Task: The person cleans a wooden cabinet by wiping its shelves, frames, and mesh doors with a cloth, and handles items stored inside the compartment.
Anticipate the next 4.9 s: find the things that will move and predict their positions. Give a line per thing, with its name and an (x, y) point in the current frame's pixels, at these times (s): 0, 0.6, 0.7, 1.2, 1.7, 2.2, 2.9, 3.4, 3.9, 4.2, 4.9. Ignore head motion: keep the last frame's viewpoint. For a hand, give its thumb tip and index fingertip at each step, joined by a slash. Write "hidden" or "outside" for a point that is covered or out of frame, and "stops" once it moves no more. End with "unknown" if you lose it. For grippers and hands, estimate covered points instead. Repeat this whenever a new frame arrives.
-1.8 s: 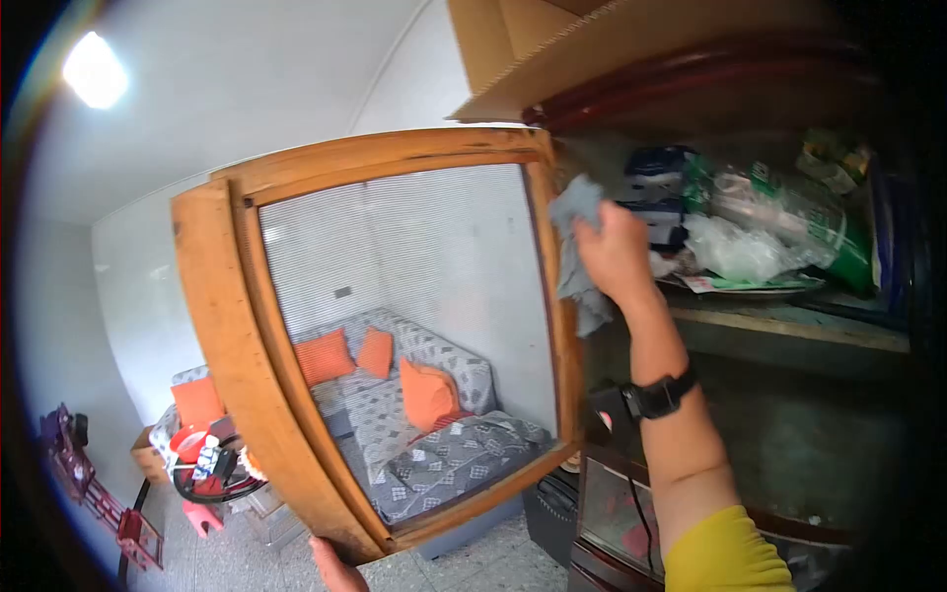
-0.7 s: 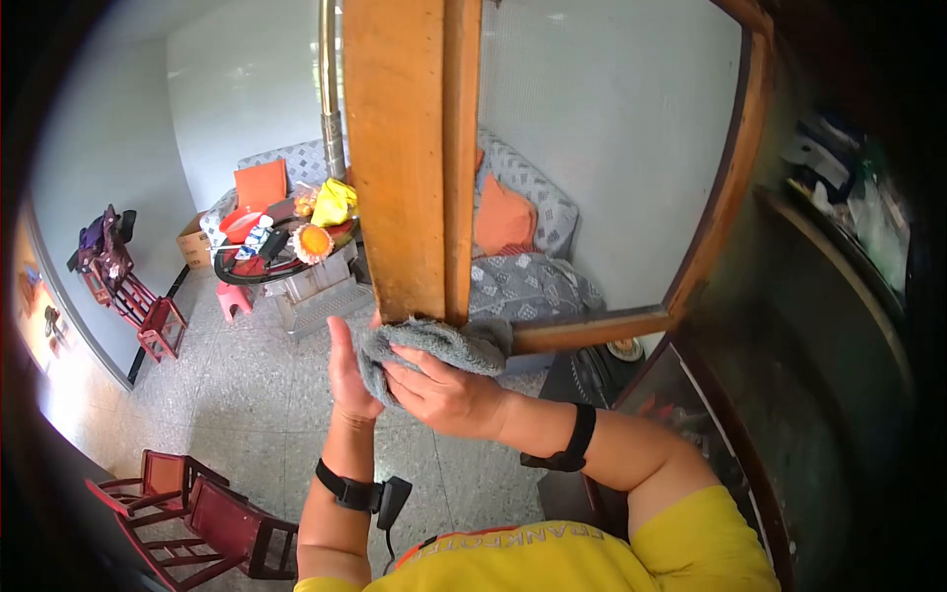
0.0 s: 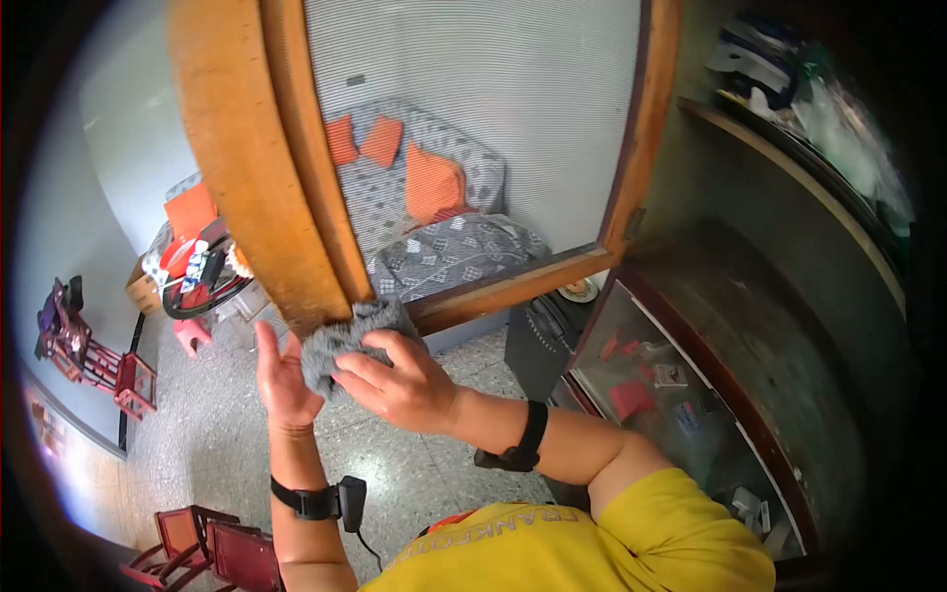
grey cleaning cloth: (355, 340) (593, 253) (620, 263) (640, 233) (595, 213) (583, 261) (669, 354) outside (563, 396) (546, 30) (608, 203)
wooden mesh cabinet door with panda print and wide edge strip: (459, 133) (437, 138) (436, 134) (435, 103) (423, 74) (419, 65) (510, 137) (819, 257) (844, 251) (841, 224) (848, 197)
left hand: (256, 328)/(311, 303) (273, 343)/(301, 302) (273, 347)/(301, 305) (273, 349)/(301, 304) (273, 346)/(300, 305) (285, 354)/(301, 312) (452, 569)/(470, 526) outside (507, 269)/(569, 244) outside (617, 154)/(648, 134)
right hand: (354, 387)/(339, 371) (598, 277)/(602, 251) (624, 269)/(634, 242) (645, 237)/(654, 208) (614, 164)/(608, 132) (573, 187)/(550, 146) (693, 362)/(719, 305) outside/(754, 582) unknown

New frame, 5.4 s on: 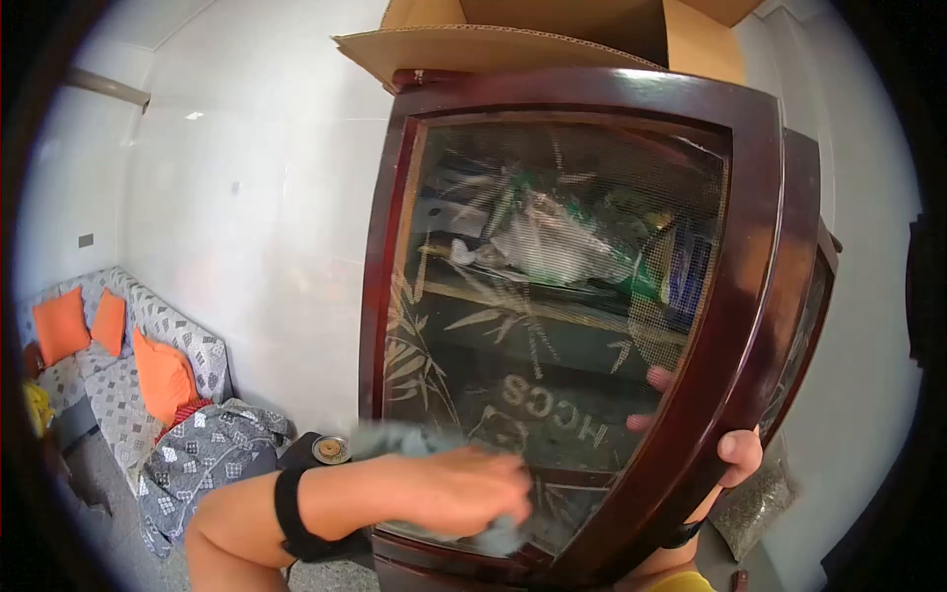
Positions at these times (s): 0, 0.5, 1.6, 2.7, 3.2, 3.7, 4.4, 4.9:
grey cleaning cloth: (436, 466) (482, 310) (524, 335) (409, 307) (399, 302) (378, 422) (398, 422) (399, 423)
left hand: (477, 491)/(516, 498) (560, 352)/(604, 324) (523, 263)/(557, 207) (406, 246)/(430, 200) (397, 240)/(424, 214) (373, 368)/(403, 315) (393, 374)/(412, 329) (395, 371)/(412, 329)
right hand: (739, 437)/(713, 340) (735, 449)/(707, 342) (675, 330)/(627, 280) (530, 320)/(515, 293) (467, 273)/(469, 241) (437, 360)/(432, 314) (432, 364)/(428, 323) (436, 369)/(432, 324)

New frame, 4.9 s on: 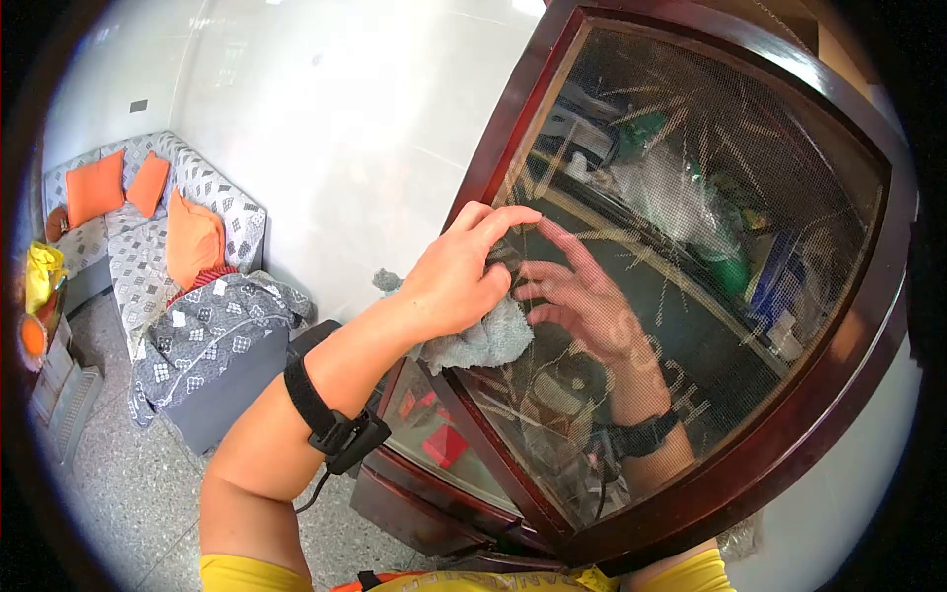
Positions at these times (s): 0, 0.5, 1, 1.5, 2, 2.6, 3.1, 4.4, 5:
grey cleaning cloth: (476, 334) (479, 334) (539, 91) (491, 438) (429, 386) (437, 404) (420, 330) (412, 348) (473, 427)
wooden mesh cabinet door with panda print and wide edge strip: (673, 266) (673, 266) (672, 272) (658, 298) (641, 319) (634, 334) (627, 319) (639, 340) (628, 326)
left hand: (492, 271)/(527, 228) (494, 267)/(528, 232) outside (483, 464)/(516, 439) (445, 426)/(467, 403) (469, 437)/(483, 415) (408, 361)/(436, 333) (398, 372)/(428, 345) (459, 443)/(486, 406)
right hand: (543, 281)/(541, 231) (544, 287)/(541, 228) (865, 329)/(850, 263) (858, 404)/(861, 360) (855, 404)/(862, 370) (845, 389)/(851, 361) (843, 388)/(849, 366) (838, 409)/(836, 379) (839, 399)/(844, 373)

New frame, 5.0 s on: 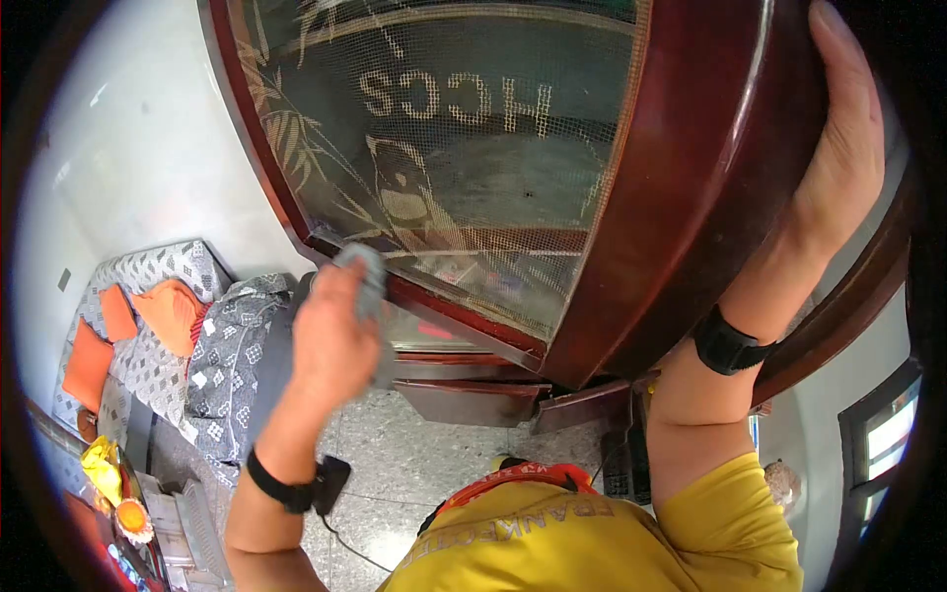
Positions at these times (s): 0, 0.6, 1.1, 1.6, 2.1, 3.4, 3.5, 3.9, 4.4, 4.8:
grey cleaning cloth: (364, 296) (468, 429) (526, 338) (532, 321) (533, 314) (467, 445) (454, 436) (387, 370) (591, 404) (692, 347)
wooden mesh cabinet door with panda print and wide edge strip: (466, 89) (466, 81) (454, 43) (468, 40) (473, 52) (510, 187) stops
wooden mesh cabinet door with bamboo print: (843, 303) (843, 303) (843, 303) (776, 145) (742, 139) (644, 176) stops
left hand: (361, 320)/(362, 267) (494, 394)/(486, 378) (511, 251)/(518, 279) (521, 239)/(526, 269) (518, 237)/(525, 268) (464, 421)/(461, 409) (445, 415)/(440, 401) (377, 349)/(364, 328) (578, 381)/(580, 380) (527, 416)/(528, 414)

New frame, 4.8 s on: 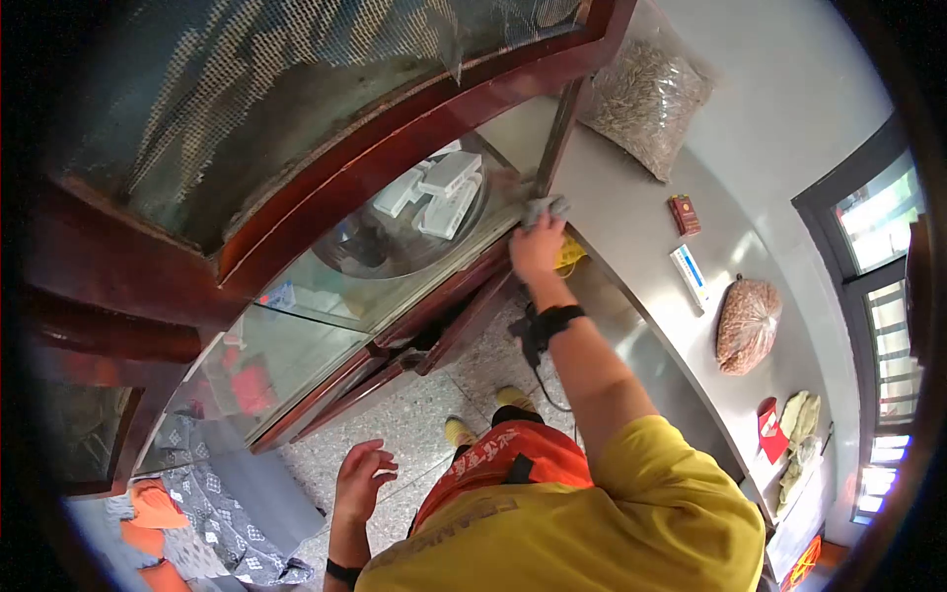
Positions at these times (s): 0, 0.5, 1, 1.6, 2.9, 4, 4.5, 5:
grey cleaning cloth: (545, 215) (385, 351) (404, 333) (492, 274) (506, 295) (532, 264) stops
left hand: (375, 455)/(380, 444) (364, 463)/(368, 453) (365, 475)/(369, 467) (380, 470)/(382, 462) (397, 436)/(399, 427) (399, 451)/(397, 442) (402, 449)/(400, 440) (408, 455)/(405, 446)
right hand: (517, 235)/(536, 216) (403, 374)/(391, 340) (413, 356)/(411, 323) (462, 287)/(487, 276) (516, 274)/(527, 257) (543, 228)/(539, 226) stops

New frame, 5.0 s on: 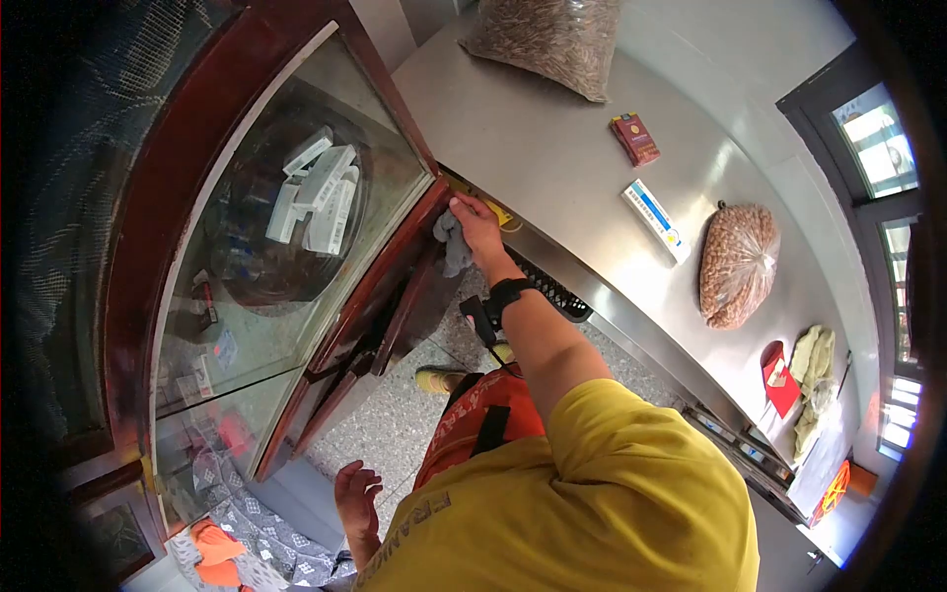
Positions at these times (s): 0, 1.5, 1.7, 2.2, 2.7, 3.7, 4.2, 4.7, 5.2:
grey cleaning cloth: (451, 243) (451, 244) (448, 245) (449, 245) (449, 248) (385, 350) (384, 330) stops
left hand: (362, 473)/(360, 464) (366, 476)/(365, 467) (366, 477)/(364, 468) (369, 477)/(367, 467) (371, 478)/(368, 468) (357, 449)/(357, 442) (318, 371)/(315, 373) stops
right hand: (453, 201)/(453, 195) (440, 213)/(456, 195) (433, 224)/(458, 198) (430, 224)/(459, 196) (431, 222)/(458, 195) (360, 338)/(382, 330) (351, 309)/(377, 297) (350, 306)/(377, 294) (354, 300)/(378, 286)

